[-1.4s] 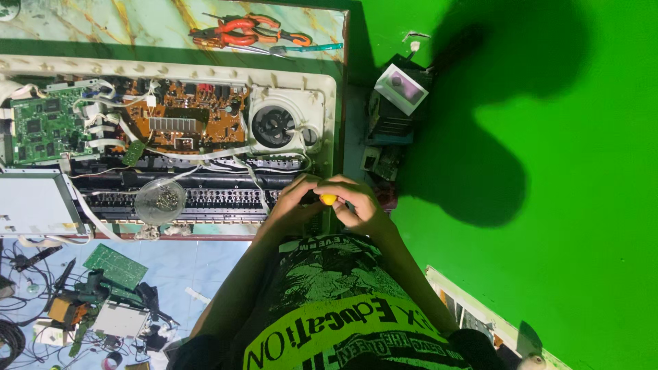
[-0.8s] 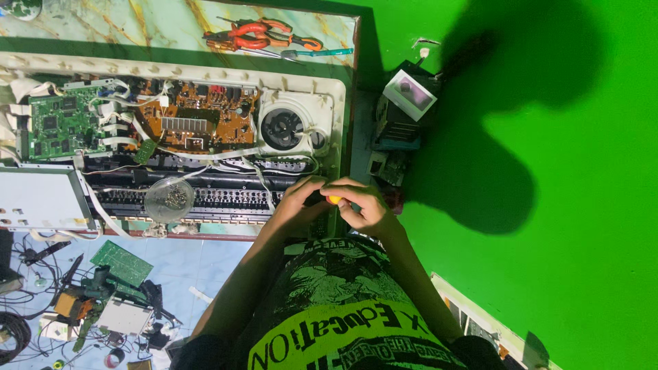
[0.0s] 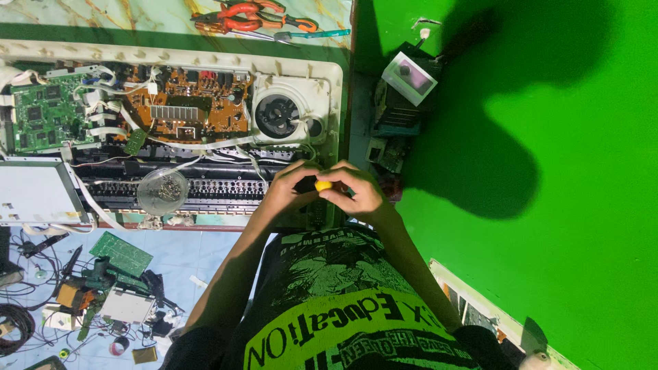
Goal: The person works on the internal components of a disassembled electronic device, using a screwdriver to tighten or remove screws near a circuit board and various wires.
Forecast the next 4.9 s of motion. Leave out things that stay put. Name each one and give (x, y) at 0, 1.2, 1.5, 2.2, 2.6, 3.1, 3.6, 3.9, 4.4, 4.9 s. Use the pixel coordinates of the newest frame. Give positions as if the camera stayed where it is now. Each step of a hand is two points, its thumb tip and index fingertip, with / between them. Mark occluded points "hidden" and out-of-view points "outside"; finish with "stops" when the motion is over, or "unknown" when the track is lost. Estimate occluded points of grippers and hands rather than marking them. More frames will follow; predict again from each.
right hand: (322, 195)/(320, 176) (322, 192)/(313, 178) (318, 192)/(322, 176) (326, 193)/(318, 179) (313, 205)/(314, 186) (317, 198)/(317, 179) (319, 192)/(334, 175) (325, 193)/(318, 173) (315, 200)/(327, 177) (316, 196)/(323, 175)

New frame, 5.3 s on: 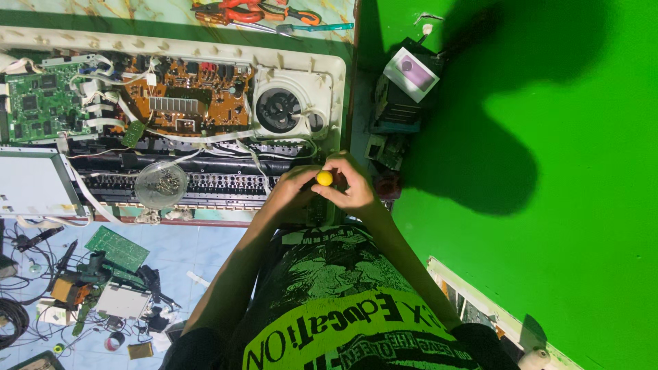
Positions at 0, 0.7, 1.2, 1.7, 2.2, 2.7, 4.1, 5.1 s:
red screwdriver with yellow end cap: (324, 180) (320, 181) (319, 186) (329, 180) (337, 176) (312, 182) (329, 205) (323, 203)
left hand: (315, 190)/(322, 170) (317, 186)/(326, 174) (308, 195)/(314, 178) (312, 190)/(319, 172) (321, 179)/(323, 168) (304, 178)/(309, 171) (327, 182)/(334, 169) (329, 187)/(330, 175)
right hand: (317, 190)/(326, 170) (327, 185)/(316, 170) (316, 195)/(316, 174) (320, 188)/(336, 172) (345, 180)/(357, 168) (330, 207)/(328, 184) (330, 218)/(340, 190) (323, 216)/(336, 200)

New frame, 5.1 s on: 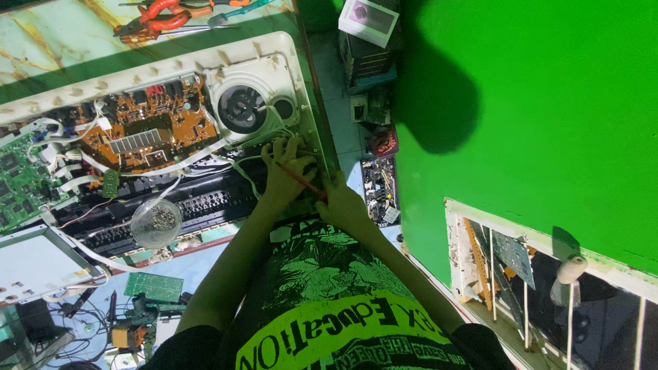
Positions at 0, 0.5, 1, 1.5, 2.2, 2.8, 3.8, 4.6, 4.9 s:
red screwdriver with yellow end cap: (316, 190) (313, 190) (313, 189) (315, 186) (316, 186) (316, 186) (315, 151) (284, 168) (279, 171)
left hand: (315, 173)/(312, 161) (315, 168)/(308, 155) (315, 168)/(309, 154) (314, 169)/(310, 155) (315, 170)/(312, 154) (315, 170)/(311, 157) (281, 184)/(276, 174) (250, 220)/(243, 209) (245, 220)/(239, 209)
right hand: (319, 203)/(327, 184) (316, 204)/(327, 175) (315, 201)/(325, 168) (319, 198)/(325, 172) (319, 198)/(325, 170) (319, 200)/(325, 170) (310, 174)/(306, 162) (271, 199)/(258, 188) (260, 206)/(246, 193)

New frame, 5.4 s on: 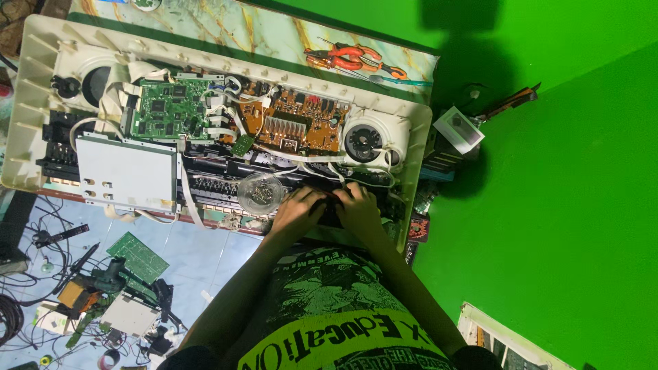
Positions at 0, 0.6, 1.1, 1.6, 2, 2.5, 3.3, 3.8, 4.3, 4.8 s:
red screwdriver with yellow end cap: (337, 199) (365, 203) stops
left hand: (322, 206)/(322, 196) (322, 204)/(322, 193) (319, 192)/(316, 183) (258, 196)/(254, 184) (245, 200)/(243, 186) (247, 197)/(245, 188) (243, 198)/(240, 181) (247, 191)/(243, 180) (243, 191)/(242, 178) (242, 188)/(242, 176)
right hand: (337, 206)/(336, 191) (330, 200)/(330, 187) (342, 190)/(339, 179) (284, 186)/(283, 177) (274, 188)/(274, 181) (273, 191)/(274, 190) (270, 184)/(265, 182) (264, 181)/(258, 178) (261, 183)/(252, 177) (255, 188)/(258, 184)

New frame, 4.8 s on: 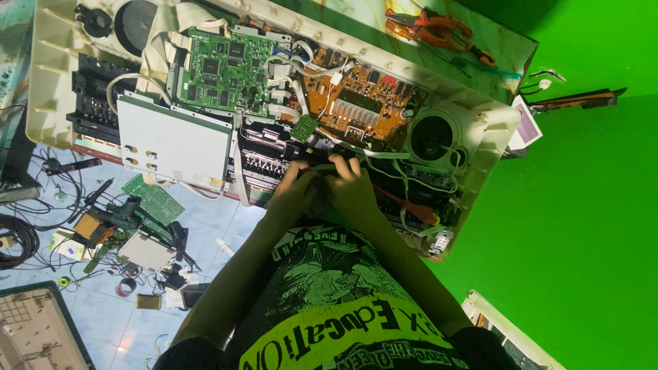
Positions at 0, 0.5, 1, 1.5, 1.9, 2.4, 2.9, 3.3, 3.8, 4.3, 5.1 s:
red screwdriver with yellow end cap: (405, 203) (405, 203) (405, 203) (405, 203) (405, 203) (405, 203) (396, 201) (388, 200) (379, 198) (381, 195) (386, 216)
left hand: (314, 185)/(317, 173) (315, 186)/(317, 175) (315, 186)/(316, 175) (315, 186)/(318, 176) (327, 189)/(329, 178) (374, 196)/(374, 187) (410, 214)/(410, 205) (412, 221)/(412, 212) (405, 222)/(406, 213) (408, 222)/(410, 214) (424, 246)/(426, 238)
right hand: (327, 188)/(330, 184) (323, 187)/(327, 182) (322, 187)/(322, 181) (324, 179)/(328, 176) (338, 188)/(341, 183) (380, 190)/(377, 187) (417, 213)/(416, 208) (416, 221)/(421, 211) (416, 226)/(421, 219) (423, 232)/(423, 225) (423, 255)/(421, 245)

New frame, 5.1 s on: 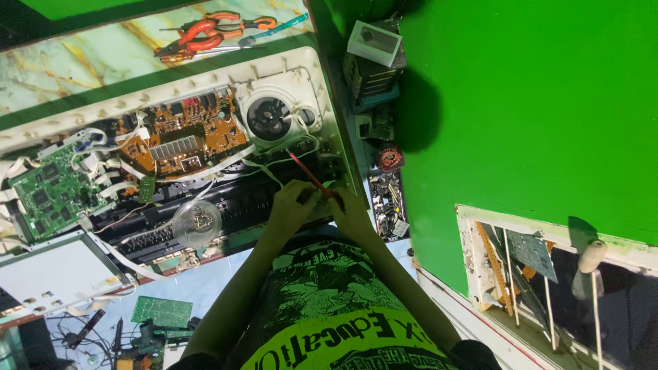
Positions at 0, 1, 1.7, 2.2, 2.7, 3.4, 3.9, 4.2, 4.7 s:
red screwdriver with yellow end cap: (322, 187) (344, 153) (346, 148) (347, 147) (346, 146) (331, 149) (314, 167) (311, 173) (305, 151)
left hand: (317, 195)/(314, 187) (343, 168)/(339, 160) (332, 162)/(331, 156) (334, 160)/(331, 153) (335, 154)/(334, 146) (336, 157)/(332, 152) (319, 168)/(313, 167) (313, 167)/(303, 171) (282, 112)/(268, 105)
right hand: (332, 201)/(328, 194) (359, 159)/(356, 154) (360, 154)/(359, 150) (359, 152)/(357, 152) (357, 152)/(355, 151) (346, 160)/(344, 157) (324, 176)/(325, 174) (322, 178)/(323, 173) (296, 115)/(290, 103)

